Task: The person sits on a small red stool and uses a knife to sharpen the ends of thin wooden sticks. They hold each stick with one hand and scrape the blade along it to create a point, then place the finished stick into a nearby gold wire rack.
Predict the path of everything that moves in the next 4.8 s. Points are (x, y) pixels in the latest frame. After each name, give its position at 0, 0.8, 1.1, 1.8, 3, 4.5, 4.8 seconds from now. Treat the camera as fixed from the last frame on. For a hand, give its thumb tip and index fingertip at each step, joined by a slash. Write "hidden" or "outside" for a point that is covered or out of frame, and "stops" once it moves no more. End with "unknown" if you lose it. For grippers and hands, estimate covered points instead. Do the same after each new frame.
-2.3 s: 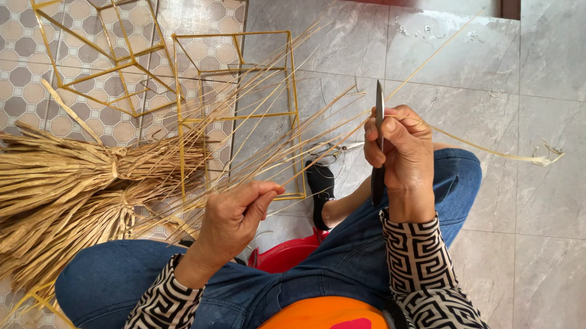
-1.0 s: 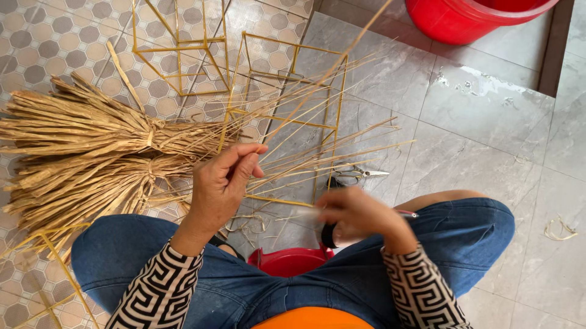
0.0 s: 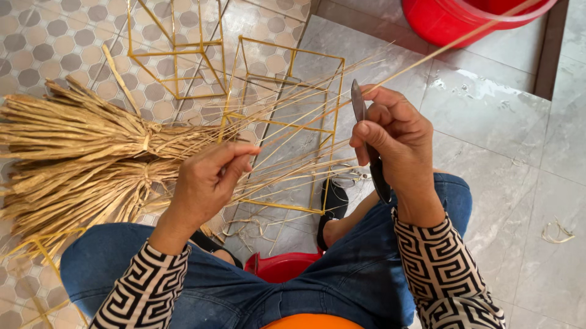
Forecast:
dark-handled knife: (369, 142) (295, 169) (284, 172) (283, 168) (286, 111) (339, 118) (335, 117)
thin wooden stick: (394, 76) (321, 102) (313, 96) (308, 81) (294, 0) (374, 24) (361, 26)
left hand: (250, 156)/(257, 147) (271, 153)/(276, 141) (258, 155)/(262, 144) (259, 151)/(262, 137) (250, 92)/(251, 81) (316, 107)/(321, 90) (314, 109)/(318, 94)
right hand: (358, 122)/(361, 91) (285, 161)/(287, 133) (273, 161)/(277, 130) (271, 157)/(270, 126) (273, 95)/(268, 63) (329, 112)/(329, 84) (324, 111)/(323, 88)

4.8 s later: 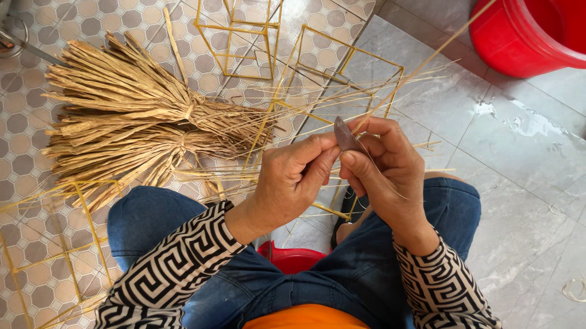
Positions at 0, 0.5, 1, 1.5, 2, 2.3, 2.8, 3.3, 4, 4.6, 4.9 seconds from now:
dark-handled knife: (358, 164) (366, 174) (375, 183) (384, 186) (394, 194) (395, 200) (431, 187) (505, 193) (426, 198) (394, 200) (397, 199)
thin wooden stick: (419, 69) (443, 78) (445, 94) (442, 99) (475, 113) (480, 121) (483, 135) (477, 165) (467, 103) (474, 128) (482, 134)
left hand: (335, 150)/(344, 134) (340, 154)/(351, 139) (351, 167)/(361, 154) (360, 177)/(371, 160) (361, 175)/(377, 159) (362, 179)/(378, 164) (366, 185)/(380, 172) (352, 186)/(369, 178) (359, 158)/(371, 143) (367, 163)/(372, 154) (377, 169)/(382, 161)
right hand: (346, 154)/(353, 127) (354, 161)/(361, 128) (367, 166)/(376, 148) (377, 168)/(380, 158) (387, 175)/(390, 140) (386, 176)/(388, 157) (435, 157)/(433, 151) (528, 161)/(519, 157) (425, 176)/(433, 130) (387, 174)/(383, 146) (389, 181)/(390, 155)

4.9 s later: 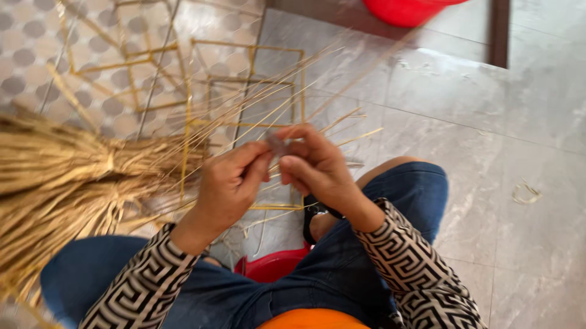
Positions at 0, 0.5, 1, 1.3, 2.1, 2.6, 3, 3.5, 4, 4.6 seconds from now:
dark-handled knife: (300, 175) (301, 173) (341, 142) (376, 129) (421, 133) (327, 171) (362, 151) (396, 146) (407, 147) (364, 155)
thin wooden stick: (343, 90) (346, 81) (344, 103) (353, 110) (335, 93) (359, 89) (404, 85) (418, 95) (456, 86) (390, 100)
left hand: (267, 155)/(271, 146) (270, 160)/(274, 150) (268, 166)/(275, 156) (274, 167)/(280, 157) (258, 154)/(268, 144) (288, 147)/(295, 137) (282, 152)/(289, 145) (281, 156)/(288, 153) (281, 151)/(286, 147) (282, 159)/(291, 151)
right hand: (286, 161)/(279, 136) (287, 156)/(285, 145) (333, 117)/(329, 114) (378, 99)/(371, 98) (458, 91)/(454, 77) (315, 154)/(309, 121) (359, 123)/(357, 102) (403, 113)/(403, 93) (414, 114)/(416, 92) (363, 126)/(362, 107)

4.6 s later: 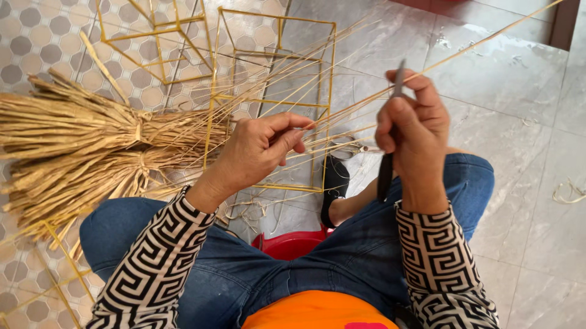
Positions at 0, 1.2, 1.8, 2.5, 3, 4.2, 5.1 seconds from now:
dark-handled knife: (391, 133) (309, 168) (331, 147) (298, 176) (298, 173) (318, 165) (377, 137)
thin wooden stick: (430, 68) (369, 72) (351, 80) (353, 78) (344, 82) (347, 90) (384, 92)
left hand: (299, 132)/(310, 124) (253, 159)/(267, 158) (260, 167)/(272, 161) (255, 170)/(263, 172) (255, 173)/(265, 176) (248, 183)/(256, 184) (228, 179)/(237, 180)
right hand: (394, 99)/(395, 77) (295, 146)/(289, 124) (324, 116)/(319, 104) (281, 159)/(274, 144) (283, 159)/(279, 143) (302, 142)/(297, 130) (376, 98)/(372, 87)

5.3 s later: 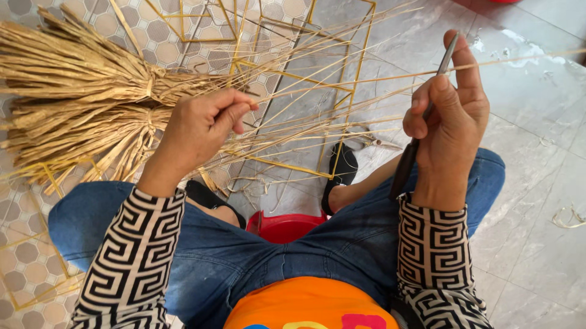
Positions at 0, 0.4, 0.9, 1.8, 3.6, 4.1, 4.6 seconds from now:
dark-handled knife: (424, 115) (426, 122) (434, 116) (406, 110) (402, 93) (379, 94) (313, 133)
thin wooden stick: (417, 75) (334, 37) hidden hidden hidden hidden hidden
left hand: (244, 105)/(253, 105) (233, 65)/(237, 69) (246, 91)/(240, 89) (229, 78)/(230, 76) (256, 11)/(257, 17) unknown
right hand: (441, 74)/(449, 40) (438, 73)/(431, 53) (456, 75)/(442, 62) (429, 63)/(413, 58) (408, 46)/(400, 36) (362, 53)/(348, 36) (286, 136)/(285, 133)

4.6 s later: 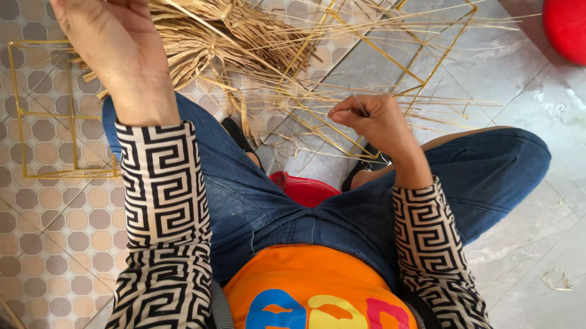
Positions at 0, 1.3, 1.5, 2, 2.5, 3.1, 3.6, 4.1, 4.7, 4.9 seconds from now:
dark-handled knife: (371, 123) (350, 167) (368, 157) (368, 149) (364, 150) (360, 154) (363, 154) (364, 149) (362, 133) (337, 134)
thin wooden stick: (240, 48) (326, 84) (347, 85) (340, 95) (345, 90) (341, 91) (340, 90) (340, 85) (338, 89) (319, 95)
left hand: outside (316, 95)/(325, 79) (337, 93)/(348, 71) (337, 109)/(348, 77) (336, 106)/(348, 74) (330, 109)/(343, 80) (327, 108)/(342, 80) (323, 103)/(341, 76) (328, 99)/(334, 78) (322, 97)/(327, 82)
right hand: (338, 115)/(336, 112) (357, 144)/(330, 137) (383, 139)/(353, 119) (392, 143)/(383, 79) (390, 146)/(386, 83) (382, 147)/(374, 88) (386, 144)/(370, 89) (386, 132)/(370, 82) (384, 114)/(371, 81) (355, 111)/(341, 83)

